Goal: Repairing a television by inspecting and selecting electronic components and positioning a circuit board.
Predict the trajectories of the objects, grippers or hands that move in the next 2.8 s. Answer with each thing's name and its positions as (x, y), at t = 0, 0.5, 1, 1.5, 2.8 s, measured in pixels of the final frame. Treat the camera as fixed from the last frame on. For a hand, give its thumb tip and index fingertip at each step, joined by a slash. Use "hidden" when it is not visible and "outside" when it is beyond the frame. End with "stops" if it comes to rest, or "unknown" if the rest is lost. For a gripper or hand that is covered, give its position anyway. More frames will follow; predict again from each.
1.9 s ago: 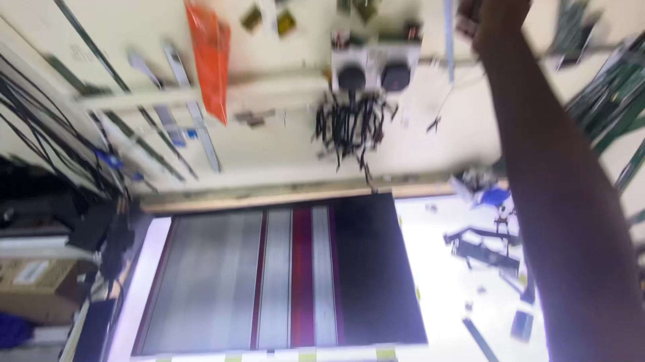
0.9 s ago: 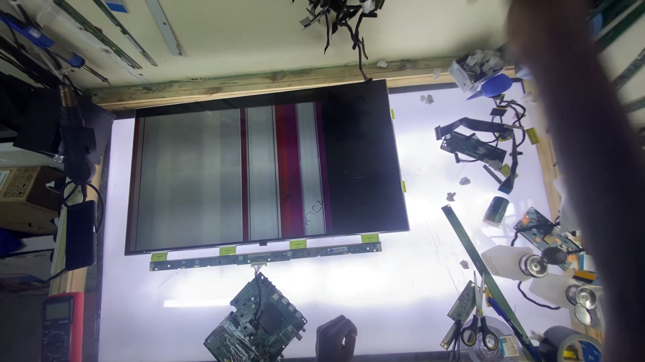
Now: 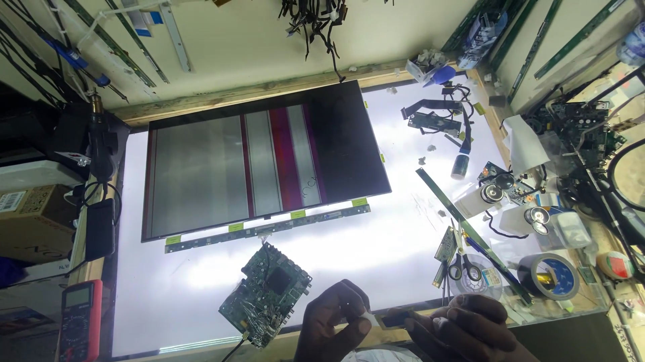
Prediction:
single yellow-edged flex chip with white tape: (388, 319) (383, 294) (383, 326) (373, 301) (379, 268)
left hand: (367, 321)/(361, 315) (370, 313)/(360, 313) (374, 330)/(368, 328) (369, 316)/(371, 300) (368, 275)/(366, 279)
right hand: (426, 308)/(412, 322) (399, 310)/(395, 304) (383, 330)/(384, 332) (378, 304)/(381, 310) (398, 278)/(401, 277)

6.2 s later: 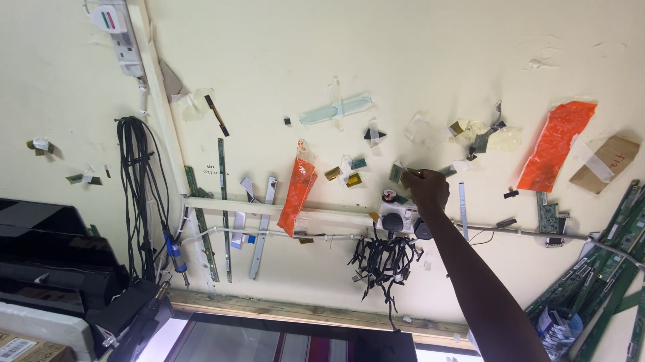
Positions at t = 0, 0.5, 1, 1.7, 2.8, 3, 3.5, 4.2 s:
taped bunch of green flex chips: (416, 174) (418, 176) outside outside outside outside outside outside
right hand: (403, 173)/(409, 177) (404, 183)/(404, 187) outside outside outside outside outside outside

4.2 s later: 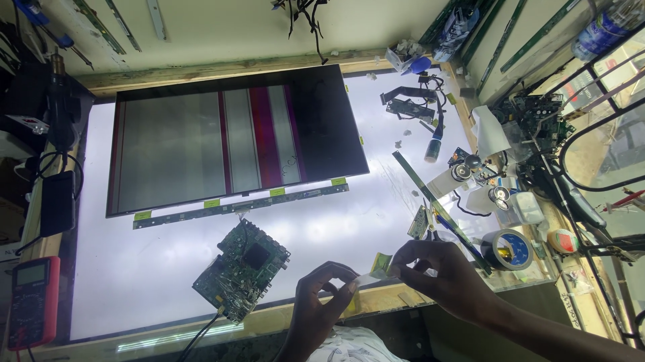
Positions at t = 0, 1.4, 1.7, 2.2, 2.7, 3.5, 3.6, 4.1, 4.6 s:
taped bunch of green flex chips: (373, 271) (379, 295) (380, 294) (382, 295) (382, 296) (386, 304) (387, 305) (394, 309) (399, 310)
left hand: (352, 285)/(359, 283) (365, 291)/(360, 297) (363, 290)/(360, 294) (363, 288)/(358, 291) (362, 288)/(356, 291) (364, 291)/(362, 293) (365, 292)/(365, 297) (372, 298)/(368, 297) (375, 301)/(365, 305)
right hand: (393, 271)/(392, 274) (388, 299)/(393, 298) (386, 299)/(394, 296) (384, 304)/(391, 297) (385, 306)/(395, 296) (391, 314)/(399, 311) (393, 319)/(401, 311) (399, 327)/(405, 312) (405, 333)/(409, 312)

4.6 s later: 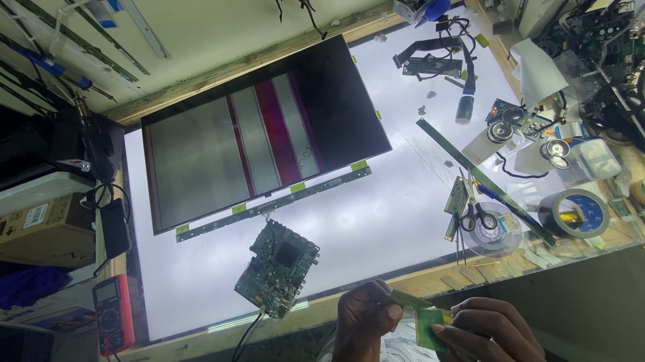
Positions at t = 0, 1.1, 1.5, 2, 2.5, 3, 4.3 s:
taped bunch of green flex chips: (425, 318) (374, 218) (369, 192) (367, 190) stops
left hand: (398, 307)/(389, 312) (359, 229)/(354, 235) (360, 202)/(360, 207) (358, 194)/(361, 198) stops
right hand: (432, 344)/(435, 322) (374, 216)/(373, 206) (365, 190)/(368, 184) (365, 195)/(366, 187) (368, 197)/(369, 188) (368, 191)/(369, 185) (369, 186)/(370, 182)

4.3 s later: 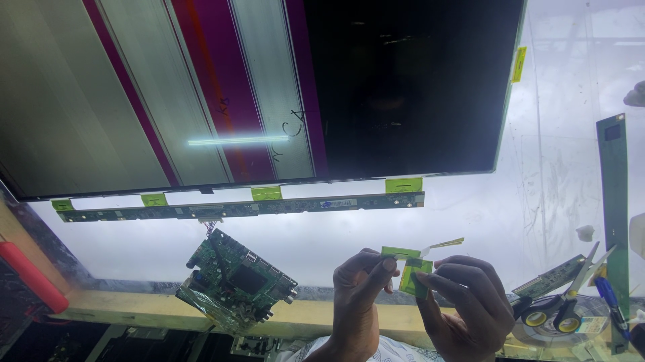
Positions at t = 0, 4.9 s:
left hand: (394, 261)/(396, 269) outside
right hand: (418, 278)/(424, 276) outside

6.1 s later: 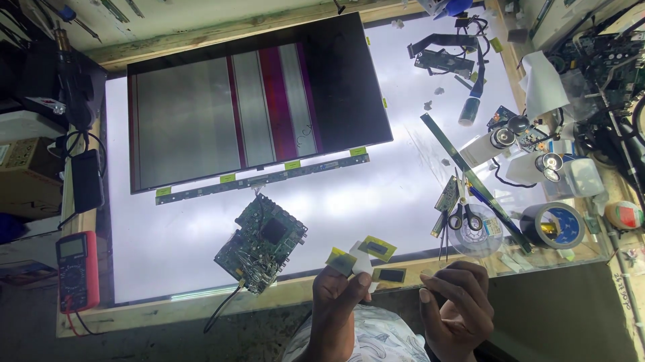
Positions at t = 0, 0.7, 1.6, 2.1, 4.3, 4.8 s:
taped bunch of three yellow flex chips: (365, 263) (363, 261) (361, 257) (362, 250) outside outside
right hand: (425, 284)/(424, 280) (401, 287)/(402, 288) (400, 284)/(399, 282) (396, 277)/(402, 279) outside outside

